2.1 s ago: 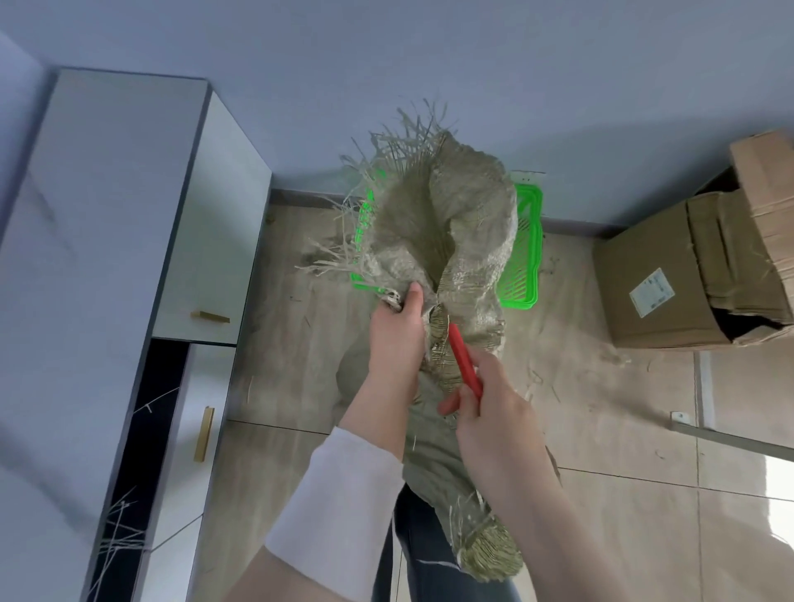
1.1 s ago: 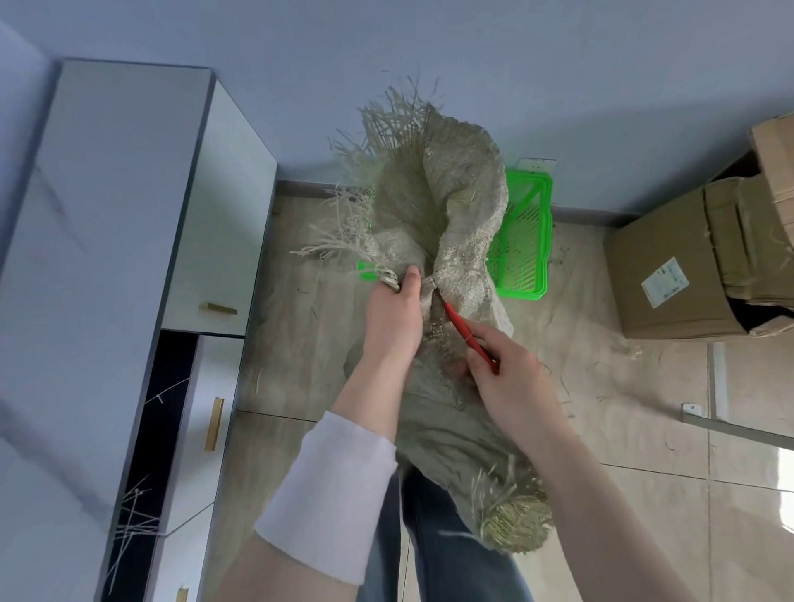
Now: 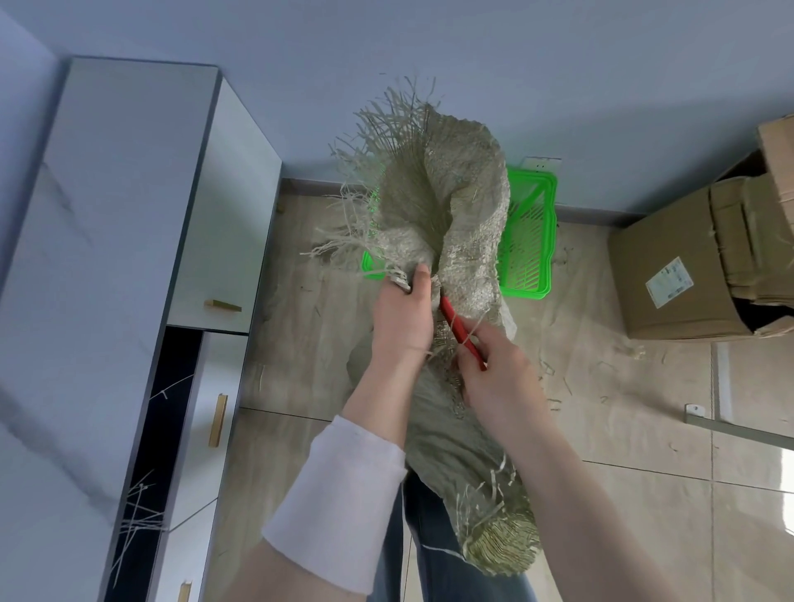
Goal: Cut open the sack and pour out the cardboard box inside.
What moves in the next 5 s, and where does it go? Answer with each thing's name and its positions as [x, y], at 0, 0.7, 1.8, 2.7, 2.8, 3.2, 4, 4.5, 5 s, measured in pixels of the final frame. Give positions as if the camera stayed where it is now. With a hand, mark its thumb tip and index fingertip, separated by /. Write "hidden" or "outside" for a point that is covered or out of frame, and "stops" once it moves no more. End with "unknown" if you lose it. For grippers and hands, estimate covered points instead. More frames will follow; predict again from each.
gray-green woven sack: [444, 335] [446, 301] [443, 352] [456, 320] [454, 317] [455, 305] [443, 304] [420, 329] [428, 334]
red utility knife: [460, 330] [445, 329] [450, 312] [538, 291] [515, 263] [488, 265] [516, 243] [453, 347] [487, 314]
left hand: [421, 261]/[424, 284] [403, 263]/[395, 265] [419, 281]/[439, 287] [413, 265]/[427, 277] [429, 254]/[433, 262] [435, 276]/[426, 282] [439, 334]/[428, 338] [421, 305]/[380, 335] [382, 368]/[383, 342]
right hand: [459, 345]/[443, 319] [451, 341]/[444, 332] [452, 324]/[438, 296] [497, 296]/[511, 295] [459, 276]/[492, 279] [445, 261]/[466, 278] [480, 256]/[489, 271] [422, 369]/[427, 371] [457, 323]/[455, 338]

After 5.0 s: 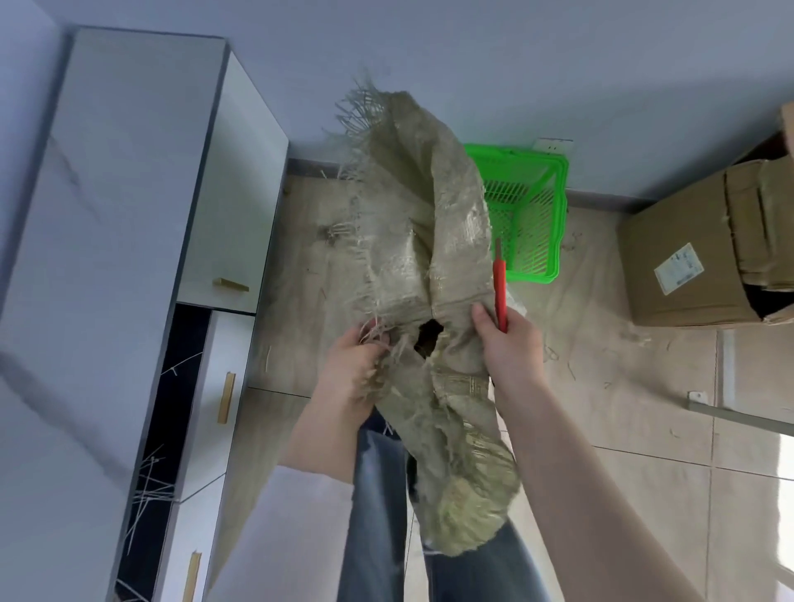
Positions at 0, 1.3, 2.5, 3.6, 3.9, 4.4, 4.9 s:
gray-green woven sack: [440, 310] [445, 305] [446, 305] [458, 257] [465, 252] [469, 247] [446, 300]
red utility knife: [500, 292] [461, 342] [453, 343] [468, 296] [469, 290] [469, 281] [508, 278]
left hand: [394, 343]/[395, 318] [413, 279]/[410, 301] [423, 285]/[419, 311] [436, 259]/[451, 289] [434, 255]/[457, 287] [434, 254]/[452, 283] [413, 267]/[423, 286]
right hand: [470, 300]/[467, 315] [464, 355]/[452, 329] [453, 358]/[448, 332] [469, 311]/[455, 284] [473, 311]/[458, 282] [474, 298]/[460, 271] [485, 287]/[490, 280]

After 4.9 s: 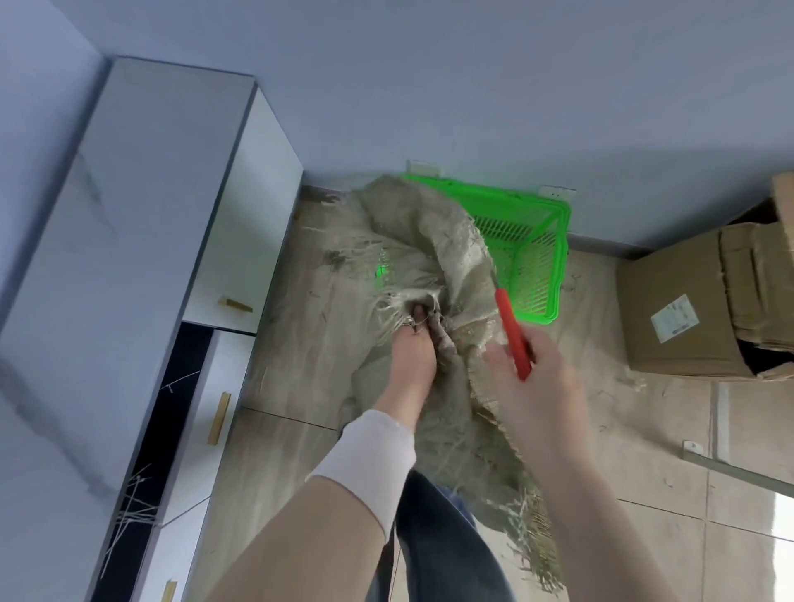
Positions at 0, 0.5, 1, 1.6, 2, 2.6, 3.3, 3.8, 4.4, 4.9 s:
gray-green woven sack: [449, 341] [437, 367] [443, 380] [432, 349] [425, 343] [447, 328] [480, 316] [472, 374] [447, 386] [458, 387]
red utility knife: [512, 330] [490, 305] [497, 301] [452, 387] [438, 378] [440, 356] [465, 334] [552, 289] [532, 347] [516, 392]
left hand: [420, 308]/[427, 325] [391, 321]/[403, 351] [429, 337]/[425, 344] [413, 327]/[409, 349] [399, 328]/[393, 336] [412, 317]/[438, 345] [436, 308]/[458, 328] [427, 328]/[437, 335] [430, 359]/[430, 363] [432, 346]/[432, 355]
right hand: [490, 337]/[495, 330] [472, 322]/[492, 344] [474, 319]/[490, 340] [459, 405]/[447, 376] [446, 391]/[421, 366] [443, 372]/[424, 339] [471, 349]/[457, 317] [510, 298]/[527, 304] [457, 333]/[458, 345] [461, 369]/[477, 390]

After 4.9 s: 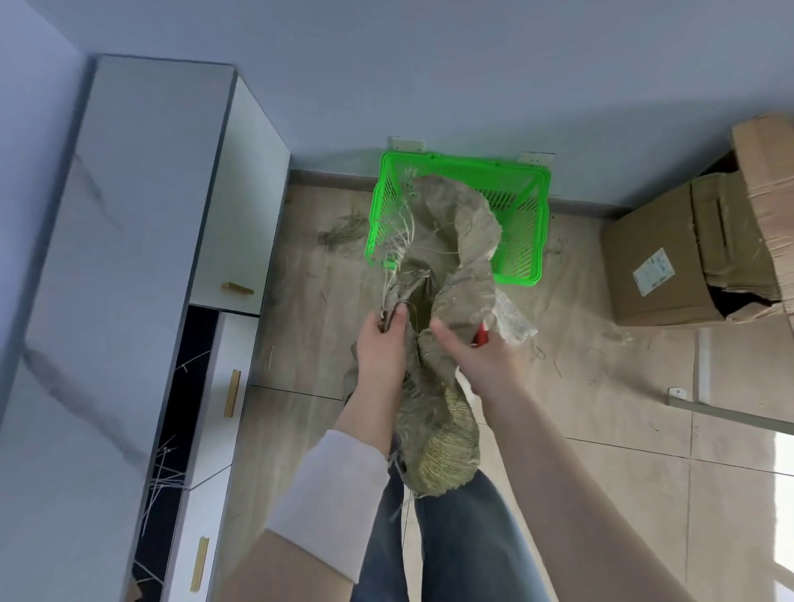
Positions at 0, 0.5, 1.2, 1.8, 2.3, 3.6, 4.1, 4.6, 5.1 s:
gray-green woven sack: [432, 335] [433, 344] [441, 335] [435, 337] [439, 331] [440, 300] [430, 328] [427, 327] [429, 341]
red utility knife: [481, 335] [488, 340] [433, 373] [432, 376] [440, 370] [463, 302] [481, 326] [485, 320] hidden
left hand: [408, 302]/[409, 310] [391, 344]/[389, 340] [400, 336]/[397, 330] [398, 332]/[380, 323] [410, 339]/[395, 327] [413, 296]/[424, 306] [405, 301]/[409, 298] [391, 342]/[395, 344] [404, 364]/[398, 364]
right hand: [432, 319]/[450, 338] [467, 339]/[477, 355] [445, 396]/[439, 376] [446, 399]/[441, 380] [448, 387]/[444, 368] [470, 308]/[462, 296] [435, 326]/[466, 334] [459, 317]/[470, 336] [433, 361]/[440, 365]

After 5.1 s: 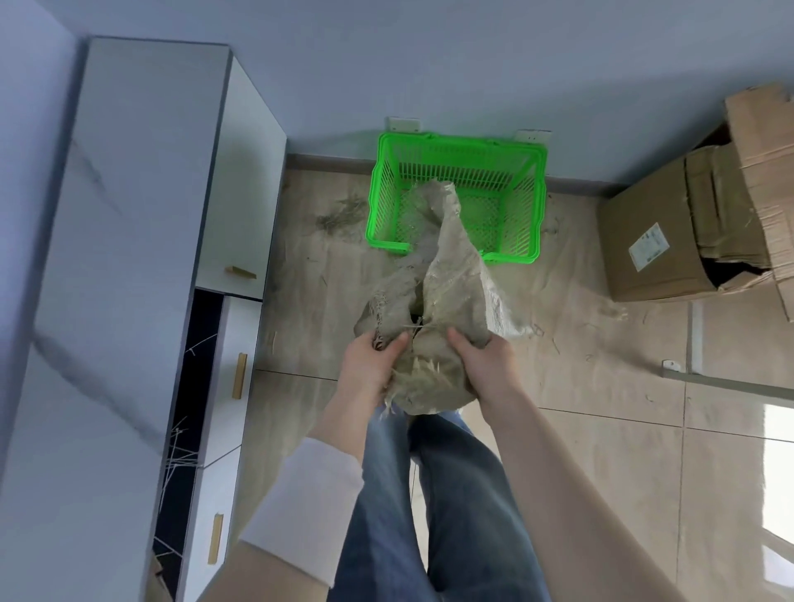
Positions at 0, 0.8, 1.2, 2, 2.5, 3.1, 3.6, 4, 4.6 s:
gray-green woven sack: [437, 310] [433, 311] [430, 314] [436, 306] [443, 310] [440, 309] [438, 309] [439, 308] [446, 283]
red utility knife: hidden hidden hidden [506, 296] [443, 380] [443, 370] [434, 371] [437, 357] [449, 337]
left hand: [414, 332]/[407, 334] [434, 395]/[413, 375] [423, 341]/[417, 343] [409, 326]/[411, 341] [404, 328]/[388, 331] [410, 334]/[399, 336] [409, 335]/[407, 348] [405, 331]/[392, 340] [434, 308]/[443, 314]
right hand: [441, 329]/[447, 333] [439, 339]/[461, 342] [439, 342]/[444, 346] [498, 321]/[497, 294] [453, 390]/[443, 379] [449, 386]/[442, 372] [439, 384]/[432, 371] [441, 369]/[436, 356] [457, 351]/[444, 332]

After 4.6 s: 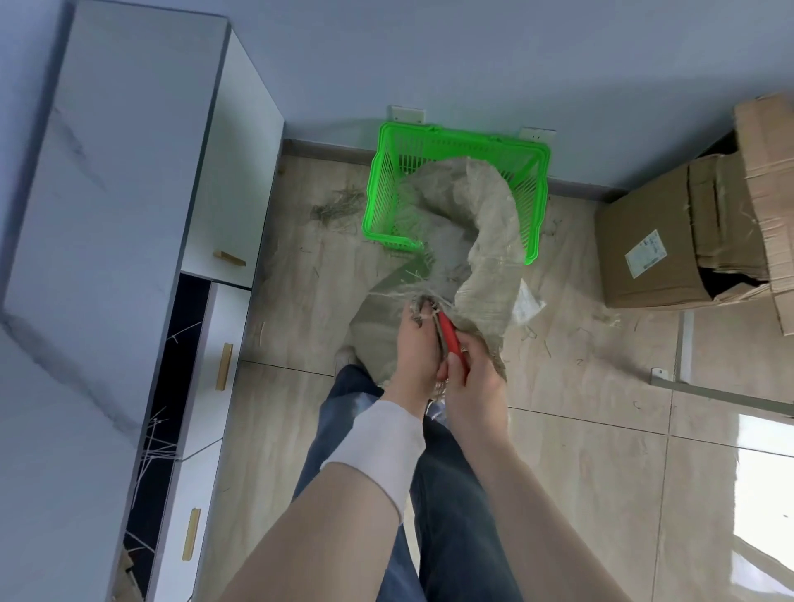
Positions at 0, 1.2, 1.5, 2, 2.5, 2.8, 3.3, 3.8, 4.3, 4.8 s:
gray-green woven sack: [447, 279] [445, 266] [447, 265] [454, 256] [450, 265] [447, 269] [442, 264] [437, 256] [427, 302] [423, 306]
red utility knife: [449, 335] [453, 307] [458, 309] [464, 298] [469, 320] [468, 305] [466, 307] [476, 291] [510, 327] [480, 311]
left hand: [433, 305]/[442, 311] [422, 303]/[424, 289] [426, 292]/[428, 286] [443, 280]/[454, 294] [441, 276]/[452, 295] [445, 274]/[463, 294] [439, 273]/[452, 304] [429, 272]/[450, 286] [406, 297]/[408, 305] [381, 328]/[395, 326]
right hand: [457, 350]/[444, 331] [465, 307]/[464, 278] [463, 313]/[455, 328] [468, 310]/[483, 273] [466, 315]/[466, 334] [471, 314]/[472, 313] [473, 316]/[472, 308] [490, 292]/[493, 284] [506, 312]/[490, 309] [443, 320]/[449, 330]

